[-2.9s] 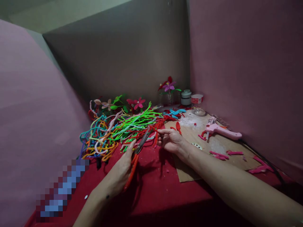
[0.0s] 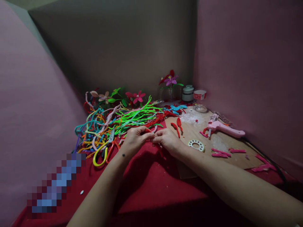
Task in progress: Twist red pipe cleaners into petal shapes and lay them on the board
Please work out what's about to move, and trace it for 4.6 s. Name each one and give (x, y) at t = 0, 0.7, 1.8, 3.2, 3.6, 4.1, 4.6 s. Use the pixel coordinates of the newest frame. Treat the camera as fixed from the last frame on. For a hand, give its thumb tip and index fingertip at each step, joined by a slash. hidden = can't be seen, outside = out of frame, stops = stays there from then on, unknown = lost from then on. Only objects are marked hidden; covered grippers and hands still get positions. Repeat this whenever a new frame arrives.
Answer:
red pipe cleaner petal: (154, 136) (157, 132) (176, 129) stops
long red pipe cleaner: hidden hidden hidden (138, 111) (165, 118) (171, 132) (172, 131)
left hand: (153, 134)/(152, 138) (154, 129)/(154, 133) (147, 121)/(146, 122) (129, 120)/(130, 120) (151, 132)/(153, 131) (158, 147)/(161, 147) (159, 144)/(158, 147)
right hand: (153, 143)/(154, 145) (154, 132)/(157, 135) (149, 164)/(150, 168) (142, 159)/(146, 161) (156, 124)/(155, 125) (175, 110)/(177, 111) (187, 101)/(189, 103)

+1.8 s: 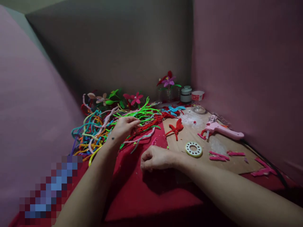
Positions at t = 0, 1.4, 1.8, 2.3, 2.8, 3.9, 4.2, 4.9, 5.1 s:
long red pipe cleaner: hidden (133, 114) (161, 120) (167, 135) (168, 133) (163, 127) (168, 128) (164, 126) (160, 124)
left hand: (143, 123)/(142, 125) (124, 123)/(126, 123) (147, 135)/(149, 133) (154, 150)/(157, 150) (154, 147)/(154, 150) (150, 139)/(153, 144) (154, 143)/(156, 146) (142, 138)/(139, 145) (139, 136)/(138, 142)
right hand: (144, 169)/(145, 172) (137, 163)/(141, 166) (151, 127)/(151, 128) (171, 112)/(173, 113) (184, 103)/(185, 105) (185, 93)/(186, 101) (191, 97)/(187, 99) (200, 99)/(201, 104) (199, 101)/(199, 104)

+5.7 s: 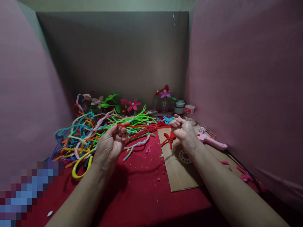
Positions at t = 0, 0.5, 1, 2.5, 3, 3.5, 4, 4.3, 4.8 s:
long red pipe cleaner: (147, 129) (149, 167) (145, 170) (136, 143) (137, 142) (132, 141) (132, 134) (132, 132) (126, 130)
left hand: (118, 126)/(117, 126) (138, 131)/(140, 129) (147, 138)/(150, 137) (123, 126)/(123, 128) (128, 128)/(127, 128) (125, 129)/(125, 128) (133, 129)/(135, 130) (145, 138)/(145, 144) (135, 131)/(132, 140)
right hand: (177, 117)/(179, 115) (155, 126)/(158, 130) (146, 137)/(149, 142) (142, 156)/(139, 159) (142, 144)/(134, 152) (137, 148)/(136, 155) (140, 144)/(141, 153) (142, 142)/(143, 150) (141, 146)/(140, 150)

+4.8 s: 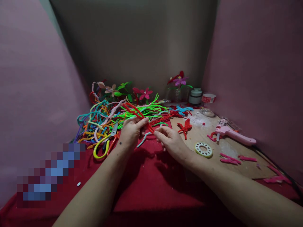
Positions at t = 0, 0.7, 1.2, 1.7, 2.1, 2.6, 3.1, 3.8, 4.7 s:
long red pipe cleaner: (140, 116) (147, 120) (147, 119) (147, 120) (146, 119) (145, 120) (147, 120) (163, 117) (162, 118)
left hand: (150, 118)/(146, 127) (156, 122)/(153, 130) (157, 124)/(149, 131) (157, 124)/(152, 131) (155, 123)/(150, 129) (154, 122)/(151, 129) (157, 124)/(152, 127) (165, 133)/(162, 135) (163, 131)/(160, 133)
right hand: (155, 134)/(154, 138) (154, 136)/(158, 145) (154, 137)/(155, 139) (154, 139)/(154, 140) (155, 138)/(149, 131) (155, 138)/(150, 133) (154, 140)/(155, 140) (161, 127)/(163, 128) (161, 127)/(163, 130)

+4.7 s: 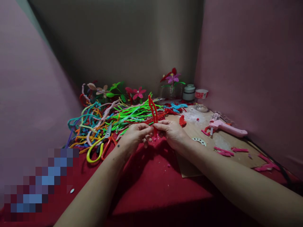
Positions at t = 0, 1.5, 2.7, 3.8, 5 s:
long red pipe cleaner: (155, 117) (156, 131) (150, 135) (154, 127) (152, 134)
left hand: (156, 130)/(154, 132) (149, 135)/(150, 137) (152, 129)/(148, 134) (152, 132)/(151, 136) (153, 133)/(150, 140)
right hand: (153, 126)/(157, 129) (154, 138)/(156, 140) (154, 132)/(153, 136) (154, 132)/(153, 137) (153, 129)/(152, 135)

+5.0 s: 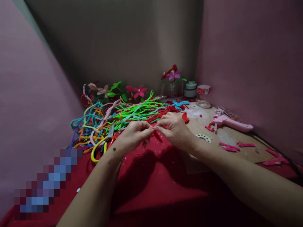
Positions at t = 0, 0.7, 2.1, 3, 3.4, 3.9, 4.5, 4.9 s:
long red pipe cleaner: (156, 131) (156, 131) (155, 133) (151, 136) (154, 133) (153, 134) (156, 136) (155, 140)
left hand: (157, 130)/(154, 137) (156, 128)/(153, 131) (156, 124)/(154, 130) (153, 125)/(149, 131) (154, 121)/(151, 129) (155, 124)/(151, 129) (158, 127)/(156, 129) (159, 126)/(158, 126)
right hand: (156, 126)/(155, 132) (157, 132)/(157, 137) (154, 137)/(153, 144) (154, 138)/(154, 142) (157, 133)/(158, 139) (155, 130)/(155, 139) (154, 137)/(151, 139) (153, 135)/(154, 139)

